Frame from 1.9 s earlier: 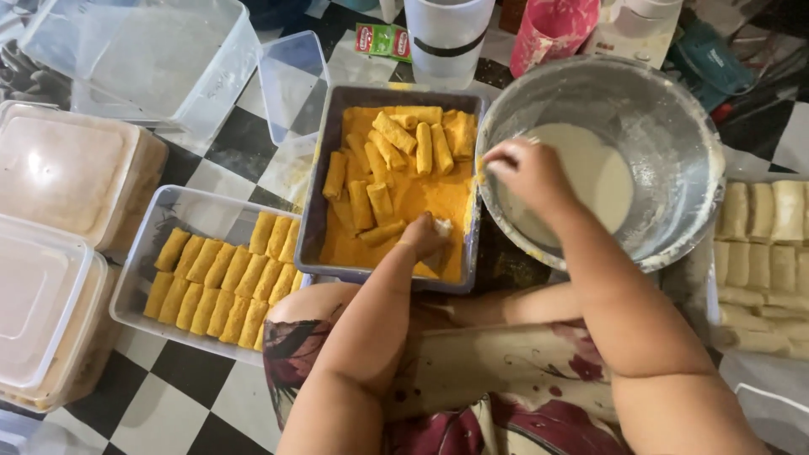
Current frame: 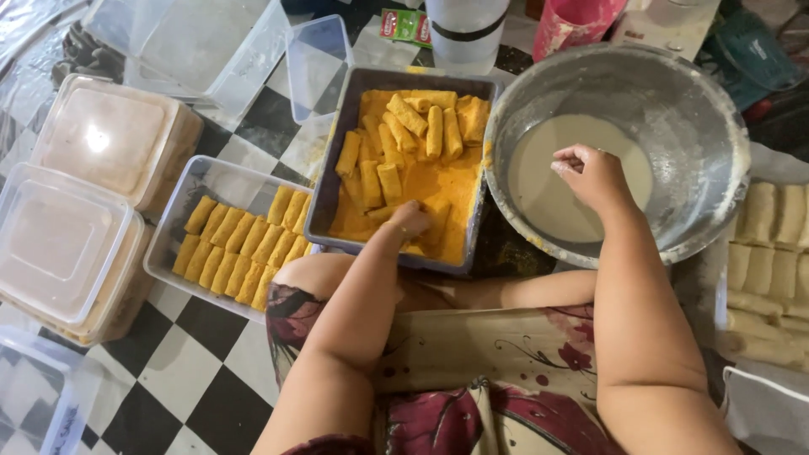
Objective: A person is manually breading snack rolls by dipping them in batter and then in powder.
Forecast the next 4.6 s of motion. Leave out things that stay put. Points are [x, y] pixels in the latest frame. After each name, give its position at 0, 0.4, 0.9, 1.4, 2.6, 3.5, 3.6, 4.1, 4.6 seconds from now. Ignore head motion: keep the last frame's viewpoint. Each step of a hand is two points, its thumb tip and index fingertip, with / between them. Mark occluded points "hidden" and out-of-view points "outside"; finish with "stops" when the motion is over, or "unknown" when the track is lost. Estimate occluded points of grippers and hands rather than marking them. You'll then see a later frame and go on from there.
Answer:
snack roll, pale then crumb-coated: [431, 222] [454, 223] [438, 223] [455, 221] [253, 178] [266, 207] stops
orange breaded roll: [348, 153] [348, 153] [348, 153] [348, 153] [348, 153] [348, 153] [348, 153] [354, 166] [360, 178]
left hand: [422, 208]/[423, 210] [451, 238]/[452, 214] [439, 183]/[434, 198] [454, 243]/[448, 221] [256, 191]/[247, 169] [271, 181]/[258, 176] [302, 159]/[296, 147] [370, 175]/[353, 138] [366, 198]/[348, 159]
right hand: [560, 172]/[557, 162] [558, 173]/[555, 163] [555, 178]/[552, 167] [556, 181]/[553, 169] [583, 188]/[582, 181] [581, 202]/[584, 195] [577, 202]/[580, 194] [573, 203]/[577, 192] [576, 208]/[580, 198]

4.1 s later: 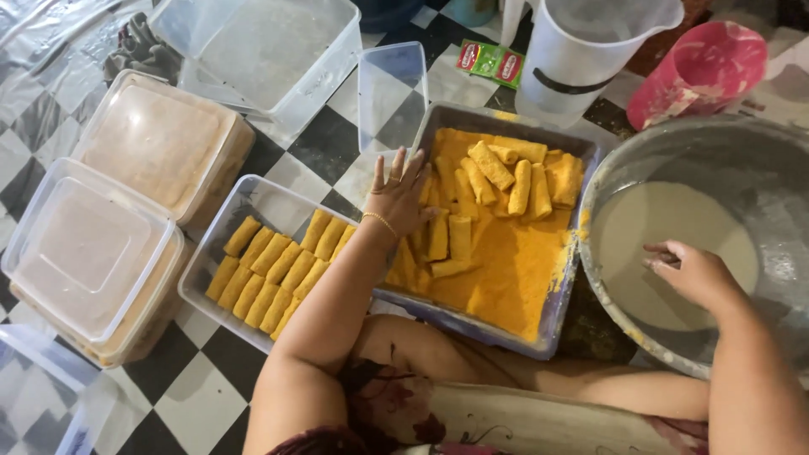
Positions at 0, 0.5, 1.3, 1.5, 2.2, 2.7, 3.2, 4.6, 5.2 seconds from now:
orange breaded roll: [421, 201] [427, 213] [288, 205] [299, 211] [287, 219] stops
orange breaded roll: [437, 235] [437, 235] [437, 235] [437, 235] [436, 257] [435, 270] [288, 200] [268, 211] [268, 211]
orange breaded roll: [453, 267] [453, 267] [453, 267] [453, 267] [453, 267] [453, 267] [453, 267] [443, 275] [460, 286]
left hand: [436, 211]/[423, 169] [429, 234]/[416, 191] [289, 217]/[280, 198] [294, 220]/[296, 209] [442, 250]/[439, 215] [425, 276]/[443, 253] [283, 198]/[273, 168] [423, 273]/[416, 272] [466, 281]/[451, 279]

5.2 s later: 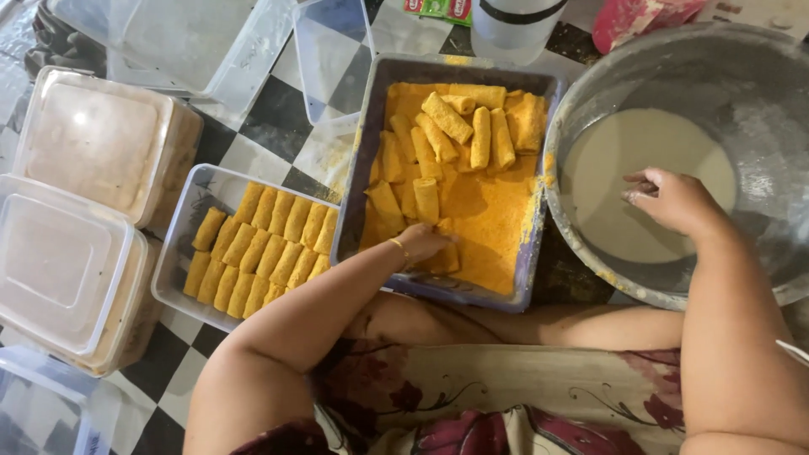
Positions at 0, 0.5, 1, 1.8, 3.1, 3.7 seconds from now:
orange breaded roll: [446, 249] [471, 267] [460, 265] hidden hidden hidden
orange breaded roll: [386, 206] [386, 206] [386, 206] [386, 206] [386, 206] [400, 239]
left hand: [450, 244]/[437, 243] [456, 268]/[469, 253] [463, 241]/[464, 243] [449, 239]/[459, 213] [280, 162]/[274, 152] [393, 245]/[387, 213]
right hand: [634, 200]/[635, 185] [631, 202]/[633, 188] [628, 204]/[631, 187] [626, 202]/[632, 189] [650, 200]/[654, 189] [642, 213]/[647, 200]

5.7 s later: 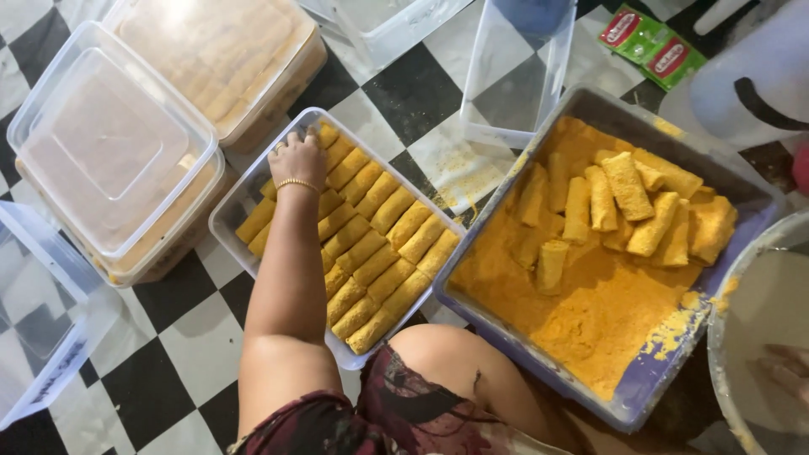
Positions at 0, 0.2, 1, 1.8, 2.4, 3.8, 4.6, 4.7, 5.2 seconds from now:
orange breaded roll: [324, 135] [330, 129] [340, 147] stops
orange breaded roll: [551, 265] [551, 265] [554, 293] [393, 298] hidden hidden hidden hidden hidden
orange breaded roll: [533, 195] [533, 195] [533, 195] [533, 195] [539, 193] [572, 264] [627, 298] [627, 298] [619, 275]
orange breaded roll: hidden hidden hidden [548, 244] [548, 244] [552, 276] [604, 270] [626, 283] [615, 263]
left hand: [322, 151]/[311, 130] [322, 145]/[319, 141] [538, 279]/[556, 275] [386, 309]/[384, 287] [529, 203]/[519, 199] [569, 254]/[554, 242] [594, 274]/[600, 248] [599, 280]/[632, 262] [610, 282]/[614, 249]

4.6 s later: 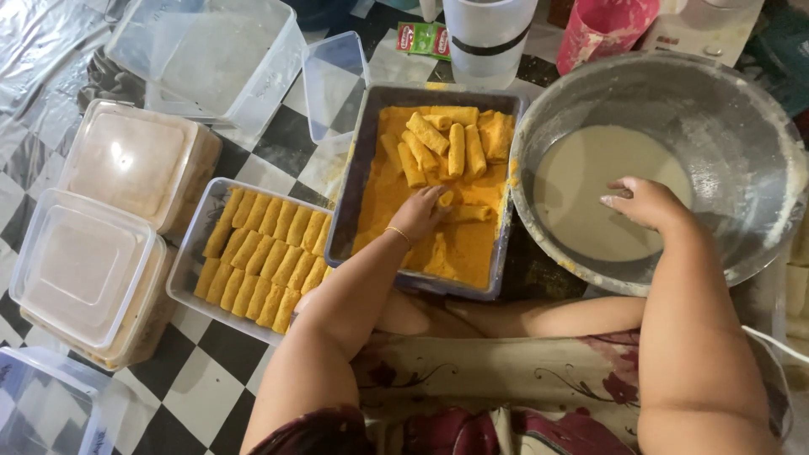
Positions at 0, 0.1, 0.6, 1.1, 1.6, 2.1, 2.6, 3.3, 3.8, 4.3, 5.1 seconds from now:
orange breaded roll: [470, 214] [470, 214] [460, 200] [439, 182] [277, 275] [322, 293] [314, 301] [309, 304] hidden hidden hidden
orange breaded roll: [444, 201] [453, 201] [443, 191] [420, 182] [268, 293] hidden hidden [289, 293] hidden hidden hidden
orange breaded roll: [427, 133] [427, 133] [427, 133] [427, 133] [427, 133] [427, 133] [427, 133] [427, 133] [427, 133] [433, 123] [411, 173]
orange breaded roll: hidden hidden hidden hidden hidden hidden hidden [447, 125] [447, 125] [436, 140] [437, 218]
orange breaded roll: hidden hidden hidden hidden hidden hidden hidden [418, 148] [418, 148] [420, 157] [418, 225]
left hand: [446, 209]/[445, 188] [446, 210]/[460, 186] [456, 208]/[451, 184] [417, 196]/[428, 171] [280, 283]/[273, 286] [320, 305]/[318, 298] [307, 296]/[305, 301] [298, 293]/[294, 292] [291, 290]/[291, 293] [416, 113]/[417, 111] [406, 153]/[389, 183]
right hand: [609, 204]/[615, 188] [609, 204]/[615, 189] [611, 206]/[617, 190] [608, 203]/[615, 190] [639, 184]/[646, 172] [637, 189]/[644, 177] [629, 194]/[633, 184] [621, 197]/[625, 186] [618, 200]/[626, 185] [581, 213]/[585, 194] [576, 212]/[582, 199]

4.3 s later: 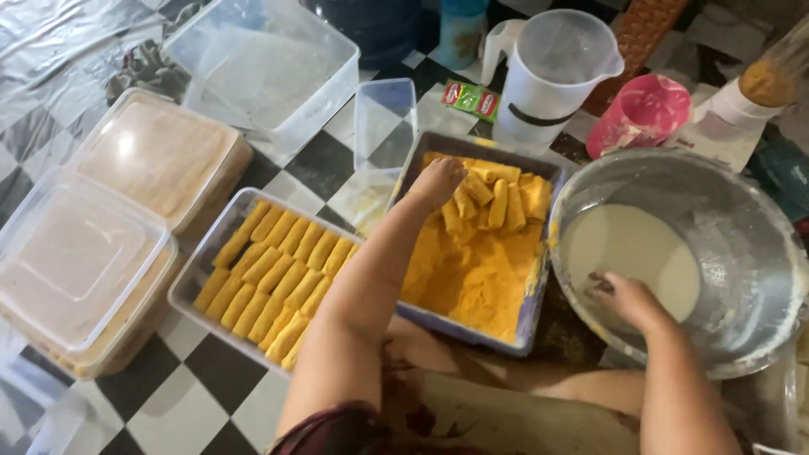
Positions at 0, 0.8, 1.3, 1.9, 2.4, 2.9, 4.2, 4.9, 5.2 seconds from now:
orange breaded roll: [474, 186] [446, 226] [440, 227] [452, 214] [464, 197] [338, 220] [258, 324] hidden hidden
orange breaded roll: hidden [424, 234] [426, 218] [440, 235] [382, 229] [314, 223] [243, 314] hidden hidden
orange breaded roll: [463, 200] [453, 274] stops
orange breaded roll: [450, 212] [433, 278] stops
left hand: [462, 173]/[460, 172] [444, 207]/[421, 231] [436, 215]/[424, 219] [454, 231]/[440, 211] [471, 208]/[466, 185] [329, 225]/[328, 200] [253, 304]/[258, 314] [455, 236]/[453, 233] [443, 244]/[435, 232]
right hand: [592, 295]/[595, 278] [590, 293]/[594, 282] [591, 293]/[593, 281] [591, 297]/[595, 284] [588, 301]/[593, 286] [593, 301]/[597, 290] stops

